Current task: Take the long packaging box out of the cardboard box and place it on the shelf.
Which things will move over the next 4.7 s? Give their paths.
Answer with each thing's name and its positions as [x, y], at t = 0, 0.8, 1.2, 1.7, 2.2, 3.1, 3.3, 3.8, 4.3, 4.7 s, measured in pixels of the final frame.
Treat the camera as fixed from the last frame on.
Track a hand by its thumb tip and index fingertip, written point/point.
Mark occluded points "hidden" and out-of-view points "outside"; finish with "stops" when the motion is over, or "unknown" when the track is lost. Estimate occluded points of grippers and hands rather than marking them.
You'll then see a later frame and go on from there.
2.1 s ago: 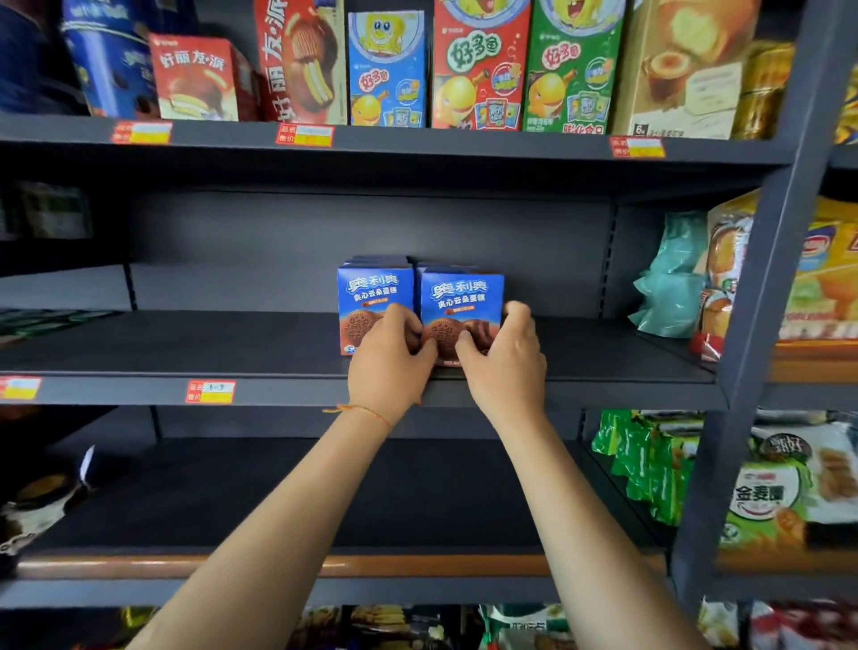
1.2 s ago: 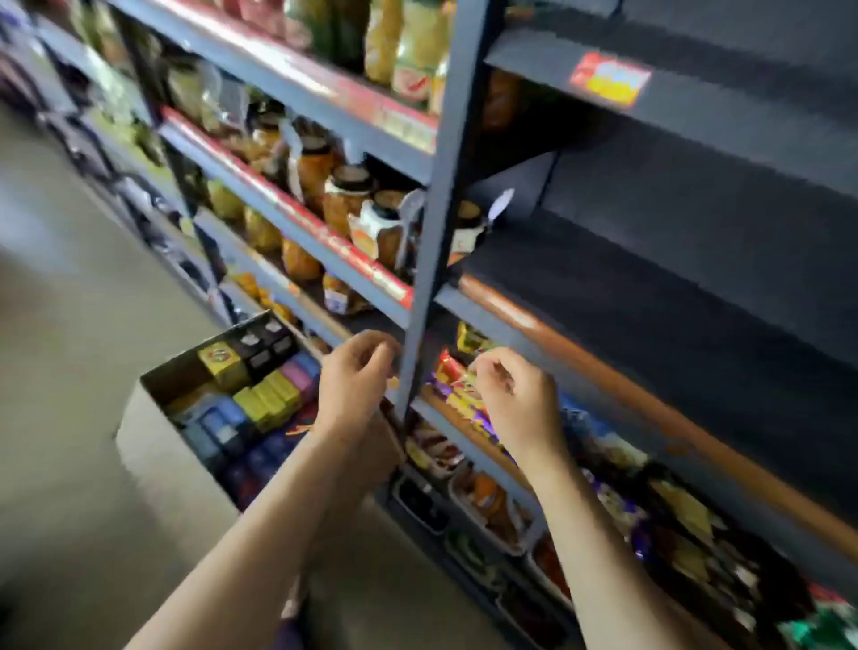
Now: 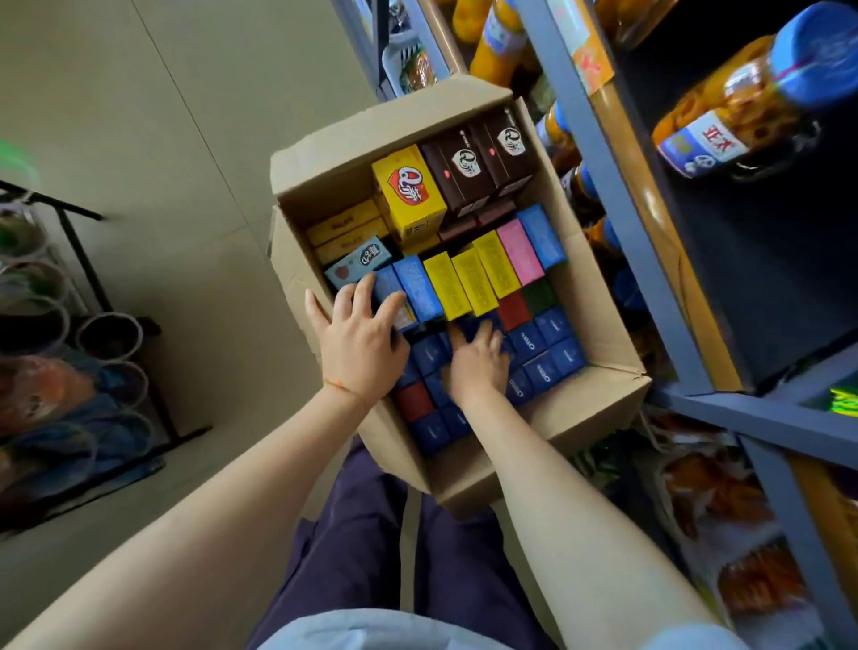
long blue Oreo box: [463, 335] [468, 354] [636, 350] hidden hidden hidden hidden hidden hidden hidden
left hand: [391, 335]/[391, 298] [402, 344]/[392, 300] [827, 398]/[723, 331] unknown
right hand: [451, 364]/[456, 322] [460, 370]/[466, 336] outside unknown

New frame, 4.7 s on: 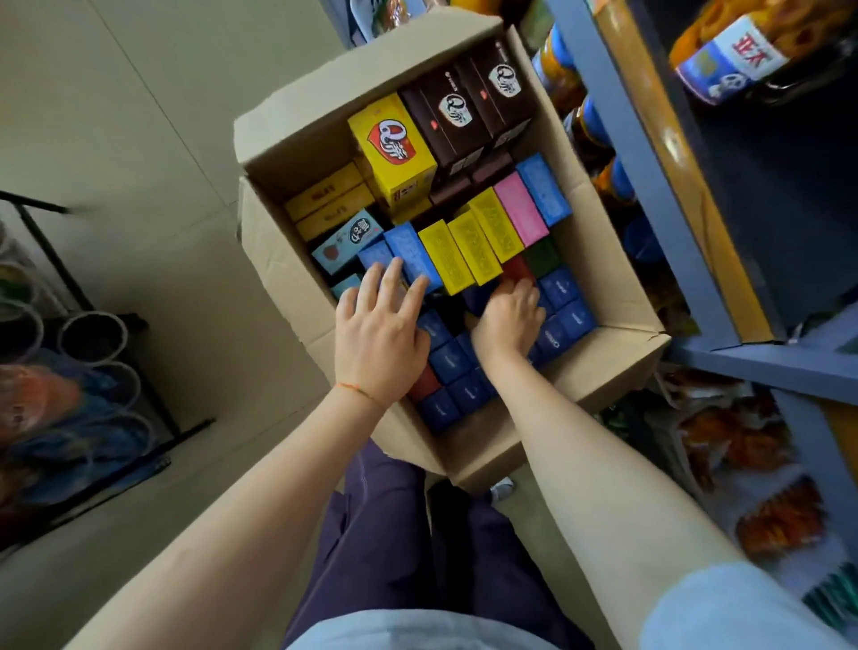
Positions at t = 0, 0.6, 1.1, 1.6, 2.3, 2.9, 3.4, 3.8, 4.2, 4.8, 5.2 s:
long blue, pink and green Oreo box: [485, 295] [637, 321] hidden hidden hidden hidden hidden hidden hidden hidden hidden
left hand: [415, 325]/[416, 278] [638, 389]/[610, 264] unknown
right hand: [489, 308]/[508, 291] [646, 338]/[721, 304] unknown

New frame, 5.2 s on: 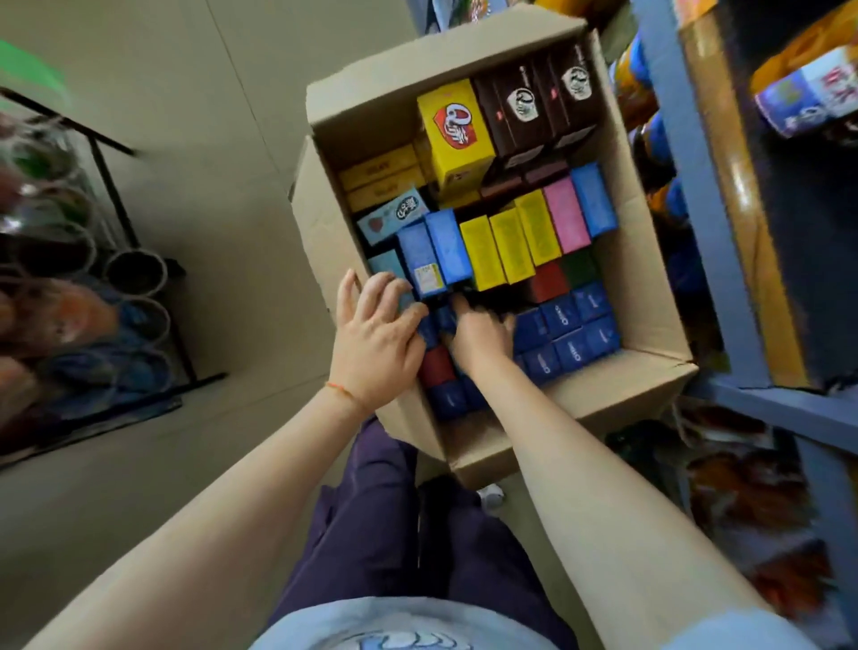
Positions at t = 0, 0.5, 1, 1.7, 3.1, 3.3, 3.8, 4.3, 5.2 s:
long blue and brown Oreo box: [452, 319] [501, 340] hidden hidden hidden hidden hidden hidden hidden
left hand: [415, 328]/[417, 311] [475, 369]/[474, 284] unknown
right hand: [447, 328]/[453, 292] [491, 348]/[521, 284] unknown

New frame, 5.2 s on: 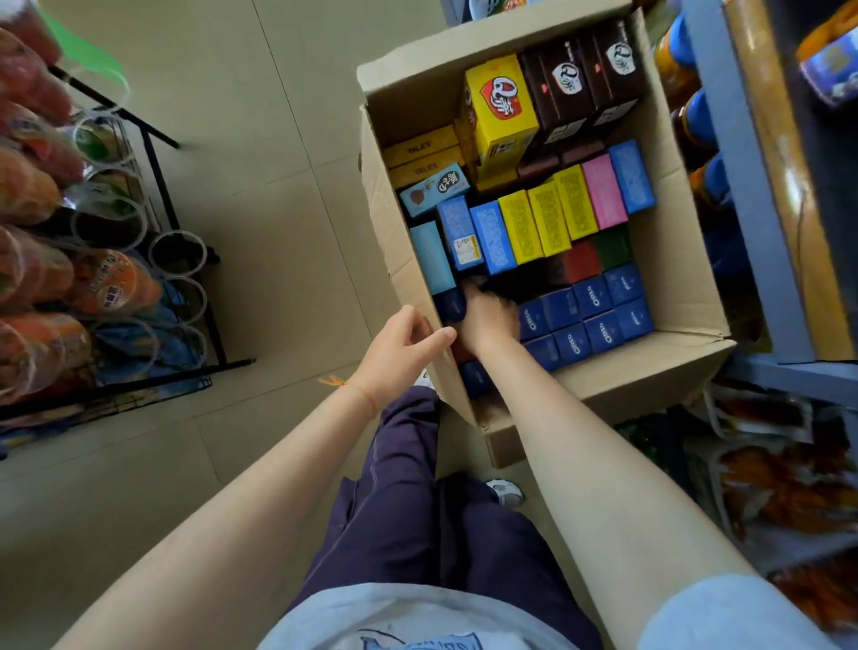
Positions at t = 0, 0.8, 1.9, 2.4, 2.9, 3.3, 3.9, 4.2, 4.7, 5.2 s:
long blue Oreo box: [454, 306] [493, 303] hidden hidden hidden hidden hidden hidden hidden hidden
left hand: [451, 328]/[425, 340] [475, 337]/[435, 315] unknown
right hand: [453, 317]/[464, 286] [498, 313]/[515, 252] unknown

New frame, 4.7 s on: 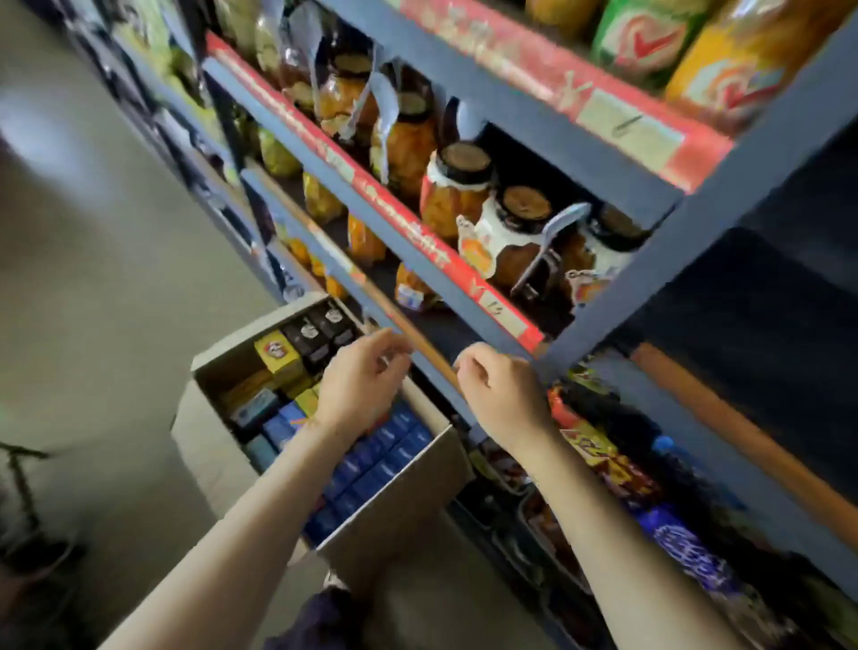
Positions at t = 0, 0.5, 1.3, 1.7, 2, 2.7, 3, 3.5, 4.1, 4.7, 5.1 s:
long pink Oreo box: [365, 413] [365, 413] [363, 406] [399, 374] [739, 451] hidden hidden hidden hidden hidden hidden
left hand: [404, 356]/[412, 352] [295, 453]/[297, 460] [315, 442]/[319, 433] [454, 386]/[438, 346] outside/[773, 291] unknown
right hand: [468, 360]/[464, 377] [369, 421]/[378, 415] [355, 409]/[381, 399] [440, 325]/[457, 316] [784, 529]/[808, 420] unknown

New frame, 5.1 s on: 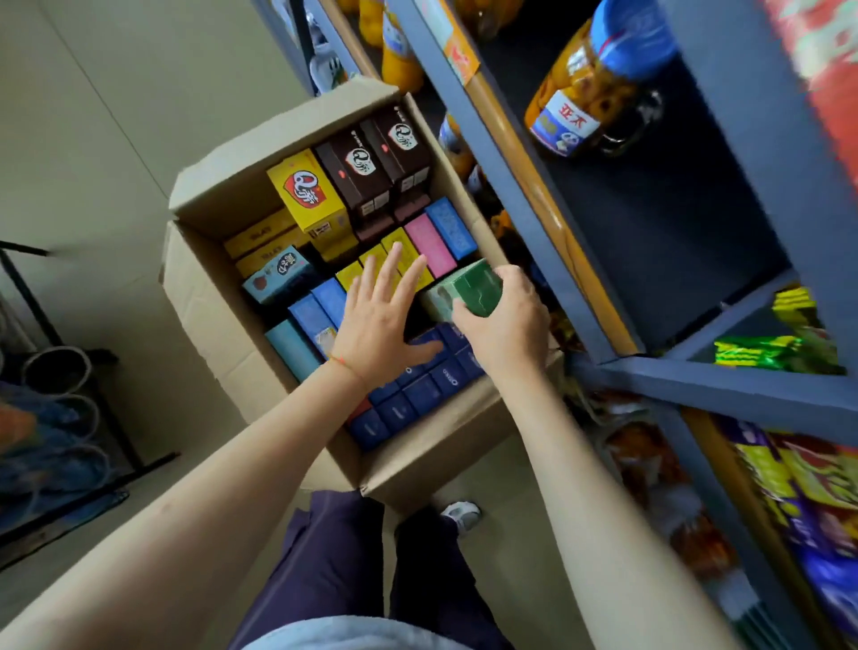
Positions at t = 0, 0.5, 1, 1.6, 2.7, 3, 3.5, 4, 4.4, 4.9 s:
long green Oreo box: [464, 292] outside hidden hidden hidden hidden hidden hidden hidden hidden

